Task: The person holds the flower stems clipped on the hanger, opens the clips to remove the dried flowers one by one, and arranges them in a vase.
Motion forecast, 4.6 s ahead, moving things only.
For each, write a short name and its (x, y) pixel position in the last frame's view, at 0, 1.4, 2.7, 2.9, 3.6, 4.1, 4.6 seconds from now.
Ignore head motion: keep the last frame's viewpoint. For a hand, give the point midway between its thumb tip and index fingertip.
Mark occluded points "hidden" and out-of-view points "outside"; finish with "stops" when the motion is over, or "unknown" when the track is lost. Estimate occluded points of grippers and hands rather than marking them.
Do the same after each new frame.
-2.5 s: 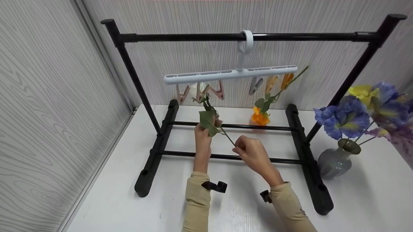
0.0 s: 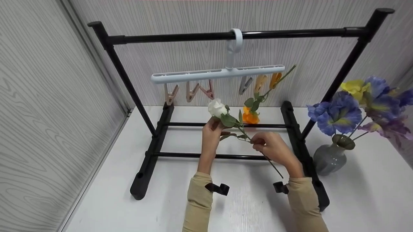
white rose with leafy stem: (235, 124) (345, 97) outside (385, 97) (347, 123) (349, 126) (349, 126)
left hand: (222, 115) (236, 113) (260, 118) (260, 116) (259, 112) (260, 113) (255, 113)
right hand: (250, 142) (330, 119) (374, 116) (359, 119) (339, 147) (340, 152) (343, 151)

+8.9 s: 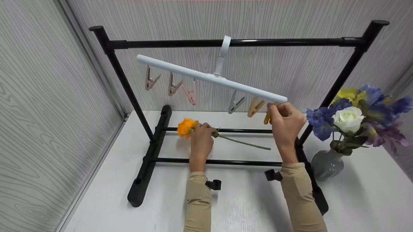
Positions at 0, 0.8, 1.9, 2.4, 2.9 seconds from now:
orange rose with leafy stem: (216, 134) (221, 129) stops
orange hanger clip: (269, 116) (280, 117) stops
left hand: (212, 131) (222, 127) (207, 114) (203, 114) (216, 121)
right hand: (270, 105) (241, 144) (239, 151) (244, 151) (247, 148)

